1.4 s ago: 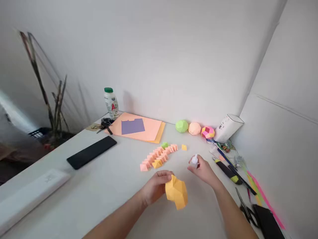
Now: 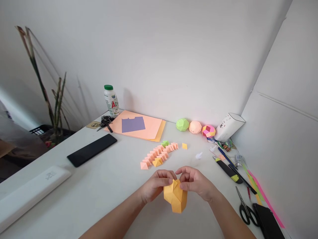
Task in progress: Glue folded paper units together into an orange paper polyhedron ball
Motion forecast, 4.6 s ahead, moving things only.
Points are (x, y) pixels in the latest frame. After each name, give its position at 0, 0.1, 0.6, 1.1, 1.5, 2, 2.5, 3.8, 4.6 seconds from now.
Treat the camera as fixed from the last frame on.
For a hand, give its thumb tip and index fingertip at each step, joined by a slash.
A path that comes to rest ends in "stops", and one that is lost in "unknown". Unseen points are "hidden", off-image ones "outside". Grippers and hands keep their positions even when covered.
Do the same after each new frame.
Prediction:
partly built orange paper ball: (175, 195) (175, 195) (175, 197) (175, 197) (175, 197) (175, 197) (176, 197) (177, 189) (172, 172)
left hand: (173, 182)/(171, 186) (173, 182)/(170, 186) (173, 181)/(171, 186) (173, 181)/(171, 186) (173, 181)/(172, 185) (174, 181)/(174, 185) (175, 183)/(174, 187) (174, 173)/(176, 171) (172, 171)/(172, 159)
right hand: (180, 186)/(177, 176) (179, 186)/(178, 179) (180, 183)/(178, 181) (180, 182)/(179, 183) (180, 183)/(179, 184) (181, 182)/(180, 185) (181, 182)/(180, 184) (179, 176)/(180, 177) (181, 170)/(181, 167)

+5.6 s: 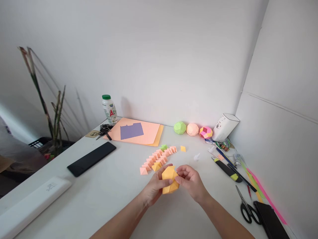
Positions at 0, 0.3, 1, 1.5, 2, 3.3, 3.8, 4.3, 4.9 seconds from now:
partly built orange paper ball: (170, 180) (171, 180) (173, 174) (172, 175) (172, 175) (174, 187) (171, 186) (170, 188) (170, 188)
small white glue bottle: (197, 157) (197, 157) (197, 157) (197, 157) (197, 157) (197, 158) (193, 163) (191, 178) (190, 178)
left hand: (172, 180)/(172, 165) (172, 180)/(172, 165) (173, 181)/(175, 166) (173, 181)/(177, 169) (173, 180)/(176, 166) (176, 182)/(171, 185) (172, 179)/(170, 182) (172, 184)/(167, 186) (172, 184)/(168, 186)
right hand: (176, 177)/(177, 172) (177, 175)/(179, 172) (180, 170)/(182, 169) (179, 172)/(181, 171) (181, 170)/(180, 170) (198, 160)/(204, 170) (192, 168)/(188, 161) (197, 184)/(185, 176) (195, 183)/(183, 176)

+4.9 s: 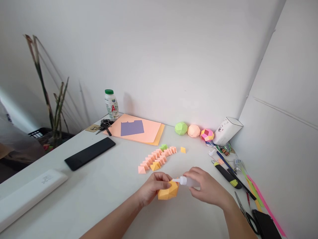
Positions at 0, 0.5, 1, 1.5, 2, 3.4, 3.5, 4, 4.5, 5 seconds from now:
partly built orange paper ball: (168, 191) (168, 189) (169, 189) (169, 190) (169, 190) (169, 192) (169, 193) (168, 194) (171, 206) (169, 200)
small white glue bottle: (189, 181) (190, 183) (191, 182) (187, 183) (190, 184) (197, 157) stops
small folded orange paper unit: (183, 150) (183, 150) (183, 150) (183, 150) (183, 150) (183, 150) (183, 150) (181, 161) (179, 178) (175, 183)
left hand: (171, 186)/(167, 187) (171, 185)/(167, 186) (170, 185)/(166, 187) (171, 186)/(167, 187) (171, 186)/(167, 187) (171, 188)/(168, 189) (170, 188)/(167, 189) (166, 190)/(163, 190) (169, 201)/(166, 199) (167, 195)/(166, 194)
right hand: (194, 187)/(182, 179) (195, 189)/(184, 181) (195, 188)/(185, 180) (192, 188)/(181, 179) (196, 188)/(184, 181) (194, 162)/(201, 153) (184, 165)/(182, 159) (180, 153)/(176, 154) (182, 181)/(180, 176) (177, 181)/(176, 180)

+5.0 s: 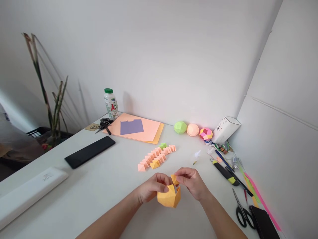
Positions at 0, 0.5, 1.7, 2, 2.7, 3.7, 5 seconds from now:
partly built orange paper ball: (169, 197) (170, 196) (168, 196) (168, 197) (168, 197) (167, 198) (173, 178)
small folded orange paper unit: (174, 180) (174, 177) (174, 181) (174, 181) (175, 183) (173, 186) (180, 177)
left hand: (167, 192)/(166, 191) (165, 189)/(165, 188) (165, 185)/(162, 184) (164, 185)/(161, 184) (165, 186)/(161, 185) (165, 187)/(162, 186) (168, 170)/(177, 168)
right hand: (177, 177)/(176, 177) (177, 177)/(174, 174) (177, 178)/(174, 178) (176, 178)/(174, 179) (176, 178)/(174, 180) (173, 181)/(171, 183) (181, 172)/(180, 171)

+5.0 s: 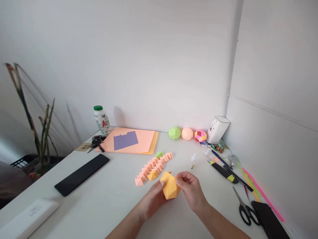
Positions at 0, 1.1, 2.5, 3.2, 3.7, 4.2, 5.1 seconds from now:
partly built orange paper ball: (170, 186) (166, 175) (152, 166) (150, 166) (153, 170) (158, 173) (155, 170)
small white glue bottle: (193, 159) (193, 159) (193, 159) (193, 159) (193, 159) (193, 159) (177, 173)
small folded orange paper unit: (177, 184) (172, 181) hidden (160, 176) (163, 178) hidden hidden
left hand: (164, 179)/(174, 175) (168, 185)/(171, 179) (151, 169)/(153, 166) (150, 168)/(151, 169) (153, 171)/(155, 169) (159, 173)/(161, 169) (157, 172)/(158, 168)
right hand: (177, 178)/(177, 178) (174, 176)/(176, 177) (158, 177)/(155, 172) (162, 177)/(164, 178) (167, 180)/(164, 179) (200, 168)/(194, 167) (178, 179)/(172, 171)

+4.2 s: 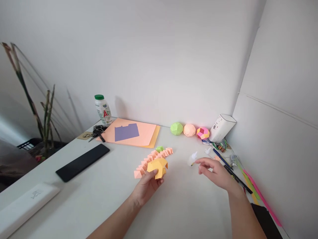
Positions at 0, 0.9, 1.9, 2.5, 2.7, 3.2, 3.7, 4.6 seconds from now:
small white glue bottle: (193, 157) (178, 172) (178, 174) (178, 174) (178, 173) (176, 176) (176, 174) (173, 178)
right hand: (202, 168)/(195, 166) (177, 177)/(172, 169) (178, 177)/(173, 170) (178, 177)/(173, 169) (178, 176)/(173, 168) (177, 179)/(172, 172) (176, 178)/(171, 170) (174, 184)/(168, 175)

